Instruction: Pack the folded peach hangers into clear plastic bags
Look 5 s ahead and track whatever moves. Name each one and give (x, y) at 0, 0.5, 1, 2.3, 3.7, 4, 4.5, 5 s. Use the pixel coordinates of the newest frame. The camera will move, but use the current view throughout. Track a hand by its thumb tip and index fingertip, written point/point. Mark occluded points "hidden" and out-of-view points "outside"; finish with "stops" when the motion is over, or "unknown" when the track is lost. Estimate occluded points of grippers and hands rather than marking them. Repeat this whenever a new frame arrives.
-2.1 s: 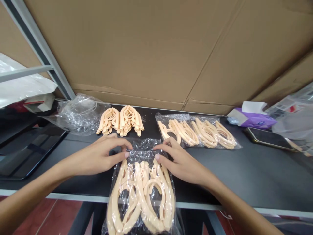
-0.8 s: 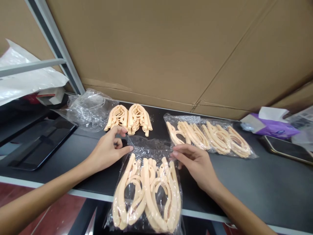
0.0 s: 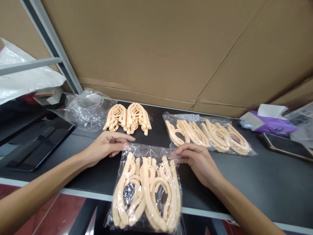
clear bag of peach hangers: (147, 188) (143, 190) (140, 193) (154, 184) (169, 139) (167, 134) (168, 132) (172, 134)
clear bag of peach hangers: (185, 132) (185, 132) (185, 132) (185, 132) (209, 136) (207, 136) (210, 137) (210, 137)
clear bag of peach hangers: (227, 137) (227, 137) (227, 137) (227, 137) (258, 144) (256, 144) (253, 146) (253, 146)
left hand: (130, 147)/(132, 145) (134, 153)/(128, 147) (151, 157)/(149, 149) (134, 147)/(134, 147) (178, 145)/(183, 134) (181, 137)/(184, 127) (159, 107)/(154, 112) (155, 108)/(148, 116)
right hand: (178, 152)/(177, 154) (168, 160)/(180, 155) (167, 159)/(168, 145) (192, 137)/(188, 135) (197, 136)/(197, 127) (199, 136)/(197, 127) (179, 143)/(176, 128) (169, 146)/(163, 138)

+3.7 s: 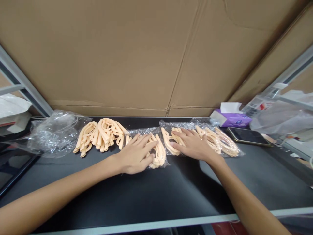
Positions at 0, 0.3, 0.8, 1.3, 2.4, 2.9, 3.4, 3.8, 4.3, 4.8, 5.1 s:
clear bag of peach hangers: (148, 150) (146, 145) (145, 144) (150, 145) (151, 137) (148, 137) stops
clear plastic bag: (54, 136) (54, 136) (54, 136) (54, 136) (51, 143) (28, 116) (102, 181) (112, 188) (118, 197) (121, 190) (118, 194)
left hand: (152, 156)/(157, 143) (155, 147)/(159, 136) (133, 121)/(131, 125) (130, 121)/(126, 130) (37, 163)/(63, 145) outside (142, 197)/(143, 184) (122, 205)/(133, 185) (96, 196)/(108, 182) (86, 208)/(92, 189) (80, 225)/(90, 201)
right hand: (171, 143)/(172, 133) (172, 143)/(172, 134) (150, 155)/(149, 139) (142, 158)/(138, 151) (119, 137)/(118, 134) (123, 135)/(122, 131) (143, 151)/(139, 146) (142, 205)/(138, 205) (146, 192)/(149, 197) (155, 188)/(140, 186) (157, 192)/(134, 189)

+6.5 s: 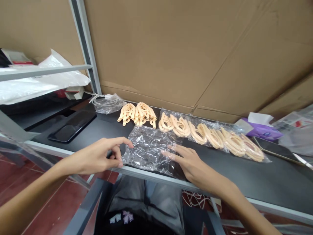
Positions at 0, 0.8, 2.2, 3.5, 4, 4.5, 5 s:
clear plastic bag: (153, 150) (134, 146) (134, 147) (131, 152) (135, 152) (134, 151) (137, 151)
folded peach hanger: hidden hidden (147, 112) (133, 136) stops
right hand: (186, 163)/(160, 154) (165, 157)/(142, 154) (151, 113)/(159, 102) (141, 147)/(138, 128) (153, 145)/(154, 130) (146, 140)/(147, 132) (147, 144)/(148, 128)

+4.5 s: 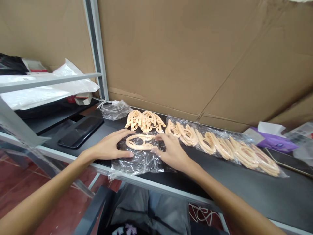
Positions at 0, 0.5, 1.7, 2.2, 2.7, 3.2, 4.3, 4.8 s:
folded peach hanger: (142, 142) (143, 142) (130, 145) (130, 145) (131, 145) (131, 145) (129, 146) (129, 147)
folded peach hanger: hidden hidden hidden (151, 121) (146, 118) (151, 118) (161, 160) (163, 156)
left hand: (134, 155)/(135, 133) (133, 157)/(135, 133) (134, 159)/(140, 139) stops
right hand: (154, 148)/(154, 139) (154, 151)/(155, 135) (166, 121)/(165, 119) (158, 120)/(160, 120) (142, 120)/(151, 116) (155, 120)/(161, 112) (179, 166)/(182, 149) (179, 160)/(184, 144)

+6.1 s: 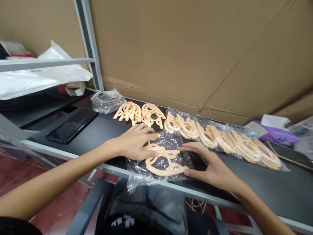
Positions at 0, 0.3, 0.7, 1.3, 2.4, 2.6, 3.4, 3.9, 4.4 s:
folded peach hanger: (165, 163) (159, 163) (152, 164) (146, 165) stops
folded peach hanger: (153, 114) (153, 114) (153, 114) (153, 114) (153, 114) (153, 114) (200, 138) (188, 148) (159, 141)
left hand: (158, 155)/(159, 139) (160, 154)/(162, 137) (160, 154)/(162, 136) (161, 155)/(163, 137) (161, 163)/(163, 139) (161, 163)/(163, 139) (160, 157)/(162, 137) (159, 145)/(161, 130) (157, 129)/(160, 127)
right hand: (184, 171)/(181, 150) (177, 172)/(177, 147) (174, 172)/(174, 147) (184, 128)/(183, 127) (149, 115)/(154, 111) (149, 115)/(155, 111) (212, 148)/(209, 135) (200, 159)/(197, 142) (172, 152)/(172, 134)

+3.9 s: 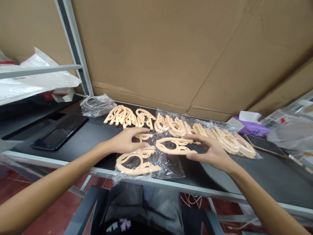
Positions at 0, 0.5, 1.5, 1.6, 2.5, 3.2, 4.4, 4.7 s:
folded peach hanger: (138, 139) (138, 143) (147, 146) (147, 146) (143, 143) (138, 141) stops
folded peach hanger: (175, 146) (147, 141) (151, 142) (152, 142) (143, 146) (138, 148) stops
left hand: (148, 145)/(150, 131) (145, 130)/(149, 128) (148, 143)/(150, 133) (148, 143)/(150, 133) (148, 149)/(151, 136) (145, 126)/(144, 132) (146, 153)/(149, 135) (146, 153)/(149, 133)
right hand: (185, 155)/(183, 139) (160, 151)/(160, 134) (178, 153)/(178, 147) (175, 149)/(175, 146) (164, 144)/(162, 140) (152, 162)/(155, 142) (163, 134)/(163, 138) (142, 119)/(149, 111)

